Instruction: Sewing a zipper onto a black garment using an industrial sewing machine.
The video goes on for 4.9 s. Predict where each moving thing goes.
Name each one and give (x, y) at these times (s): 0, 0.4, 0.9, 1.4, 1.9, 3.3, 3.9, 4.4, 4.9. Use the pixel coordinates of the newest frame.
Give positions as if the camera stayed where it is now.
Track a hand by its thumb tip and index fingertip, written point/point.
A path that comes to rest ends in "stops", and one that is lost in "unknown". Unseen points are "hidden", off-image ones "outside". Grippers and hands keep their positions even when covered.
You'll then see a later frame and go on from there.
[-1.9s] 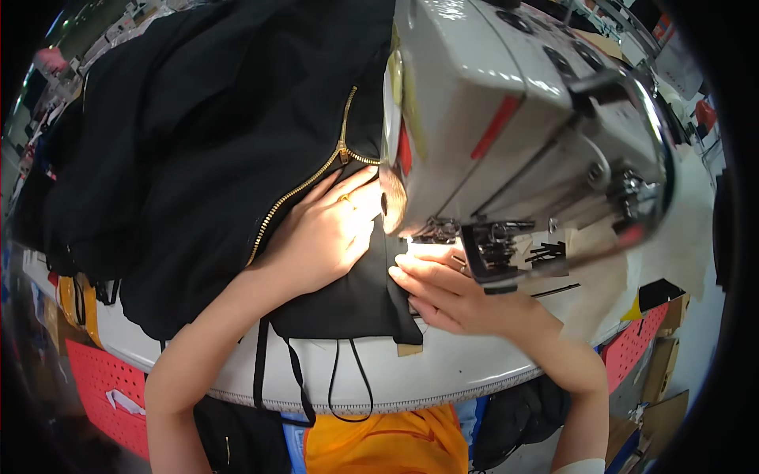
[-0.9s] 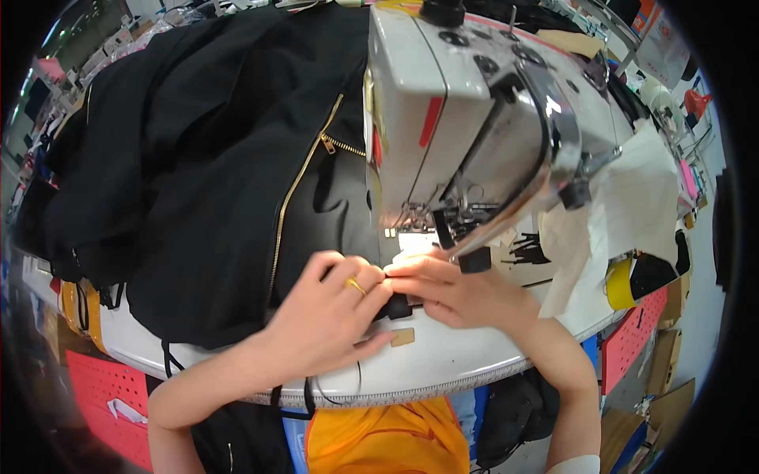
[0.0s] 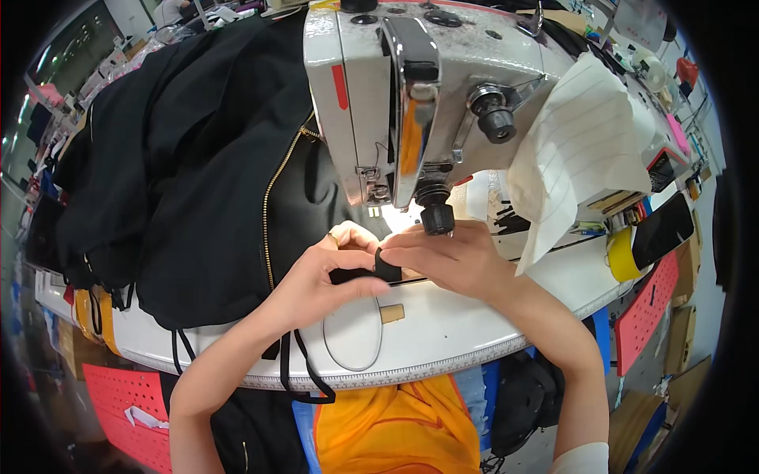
black garment with gold zipper: (243, 160) (239, 166) (242, 168) (239, 173) (233, 174) (234, 149) (223, 139) (213, 139) (223, 150)
left hand: (388, 293)/(378, 277) (376, 272)/(371, 254) (352, 239)/(356, 229) (356, 229)/(353, 223) (344, 224)/(345, 213) (349, 288)/(374, 267) (343, 233)/(355, 222) (322, 231)/(340, 218) (347, 262)/(356, 248)
right hand: (403, 264)/(388, 254) (397, 265)/(382, 252) (392, 253)/(386, 239) (381, 249)/(376, 233) (376, 240)/(377, 226) (406, 264)/(391, 255) (435, 269)/(403, 254) (586, 266)/(579, 237) (465, 270)/(453, 254)

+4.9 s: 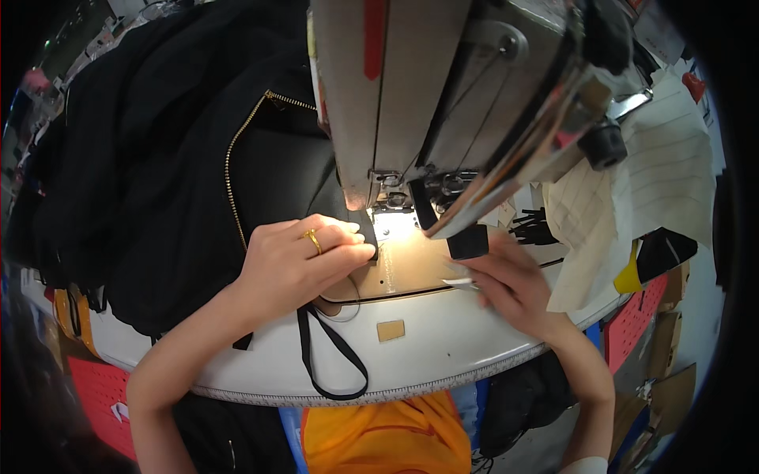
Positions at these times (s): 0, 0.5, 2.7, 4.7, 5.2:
black garment with gold zipper: (208, 130) (220, 117) (221, 147) (232, 135) (228, 141)
small thread snips: (468, 283) (414, 250) (601, 278) hidden hidden
left hand: (350, 268)/(362, 253) (356, 272)/(376, 255) (346, 282)/(355, 254) (366, 253)/(369, 217) (356, 301)/(345, 284)
right hand: (480, 281)/(468, 263) (429, 268)/(420, 260) (395, 328)/(375, 288) (404, 285)/(398, 261) (410, 282)/(399, 268)

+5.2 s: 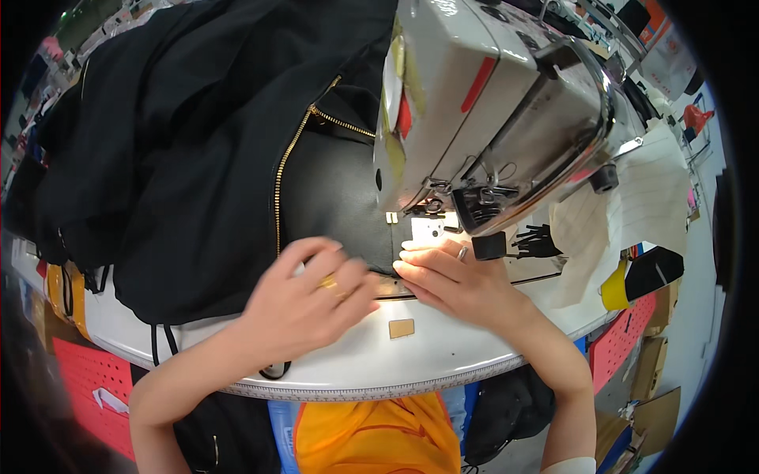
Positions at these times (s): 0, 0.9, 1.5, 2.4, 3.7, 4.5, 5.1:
black garment with gold zipper: (249, 136) (249, 148) (248, 143) (247, 122) (240, 144) (241, 152) (247, 167)
left hand: (361, 299)/(352, 282) (387, 262)/(386, 250) (379, 266)/(383, 253) (348, 251)/(380, 237) (339, 259)/(361, 224) (308, 283)/(340, 254) (315, 355)/(338, 327)
right hand: (410, 285)/(402, 270) (407, 271)/(405, 252) (405, 268)/(405, 255) (420, 254)/(409, 244) (406, 295)/(389, 279) (394, 324)/(369, 307) (408, 296)/(372, 278)

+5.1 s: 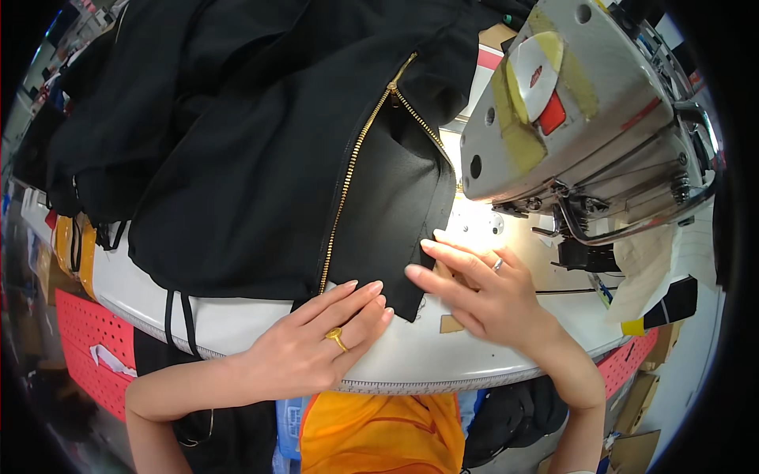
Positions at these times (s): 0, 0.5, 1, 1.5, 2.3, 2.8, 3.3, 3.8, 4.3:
black garment with gold zipper: (302, 130) (295, 130) (276, 145) (327, 156) (309, 172) (318, 169) (310, 182) (306, 206) (305, 209)
left hand: (351, 341)/(381, 315) (378, 258)/(370, 256) (243, 285)/(251, 259) (368, 337)/(394, 306) (366, 323)/(390, 285) (376, 304)/(428, 279) (399, 294)/(387, 273) (434, 367)/(392, 323) (389, 313)/(386, 306)
right hand: (454, 290)/(422, 267) (432, 285)/(413, 240) (414, 304)/(383, 271) (266, 450)/(252, 433) (455, 318)/(432, 298) (457, 295)/(451, 288) (457, 318)/(447, 318) (427, 342)/(429, 330) (433, 348)/(436, 364)

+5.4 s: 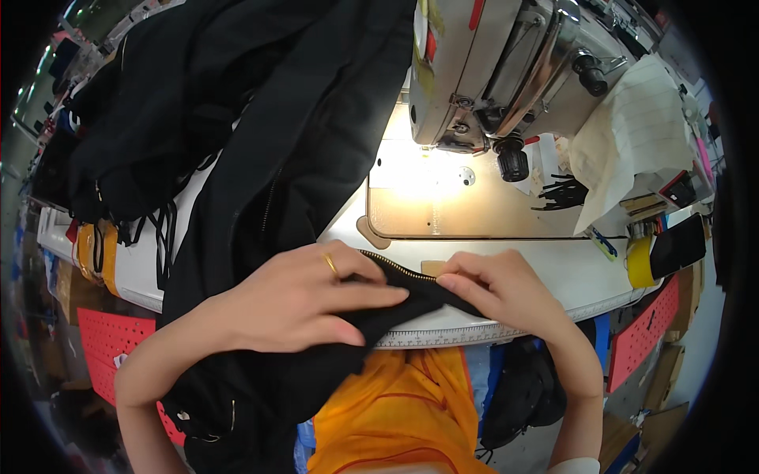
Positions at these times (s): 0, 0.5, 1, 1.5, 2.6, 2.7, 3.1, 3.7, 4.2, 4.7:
black garment with gold zipper: (285, 184) (295, 168) (288, 166) (295, 160) (292, 165) (291, 166) (293, 156) (297, 143) (289, 140) (290, 142)
left hand: (367, 334)/(387, 282) (341, 267)/(379, 249) (408, 240)/(394, 214) (404, 231)/(385, 211) (395, 225)/(413, 216) (398, 226)/(417, 217) (403, 220)/(418, 209) (401, 197)/(406, 190) (394, 189)/(410, 181) (386, 186)/(413, 184)
right hand: (448, 279)/(450, 279) (428, 287)/(395, 280) (450, 268)/(449, 275) (451, 250)/(448, 250) (464, 243)/(447, 230) (464, 244)/(447, 230) (463, 243)/(446, 230) (449, 218)/(450, 212) (446, 213)/(439, 199) (451, 210)/(439, 197)

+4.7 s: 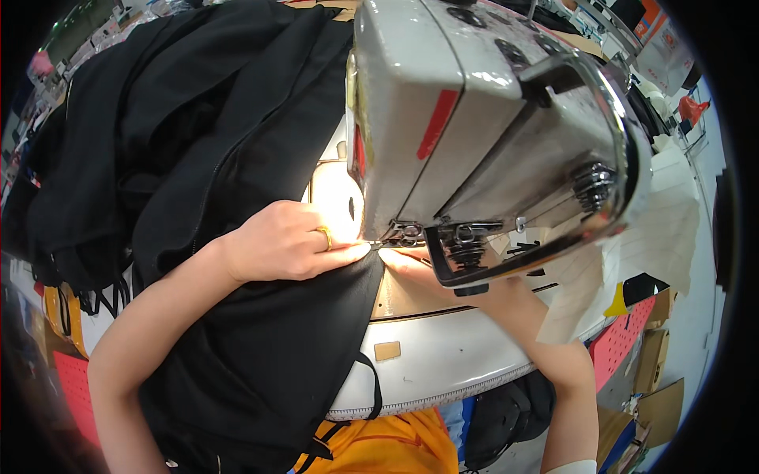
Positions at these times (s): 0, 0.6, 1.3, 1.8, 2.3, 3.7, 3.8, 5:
black garment with gold zipper: (225, 213) (231, 208) (206, 250) (202, 260) (185, 227) (213, 111) (216, 110) (253, 143)
left hand: (330, 256)/(359, 251) (330, 238)/(342, 232) (319, 356)/(319, 329) (332, 406)/(351, 373) (260, 314)/(274, 313) (272, 129)/(295, 141) (279, 153)/(305, 152) (323, 263)/(356, 248)
right hand: (404, 268)/(390, 255) (403, 252)/(413, 239) (334, 374)/(324, 357) (365, 345)/(370, 329) (283, 404)/(260, 429) (389, 309)/(346, 285) (398, 310)/(357, 286) (412, 279)/(392, 268)

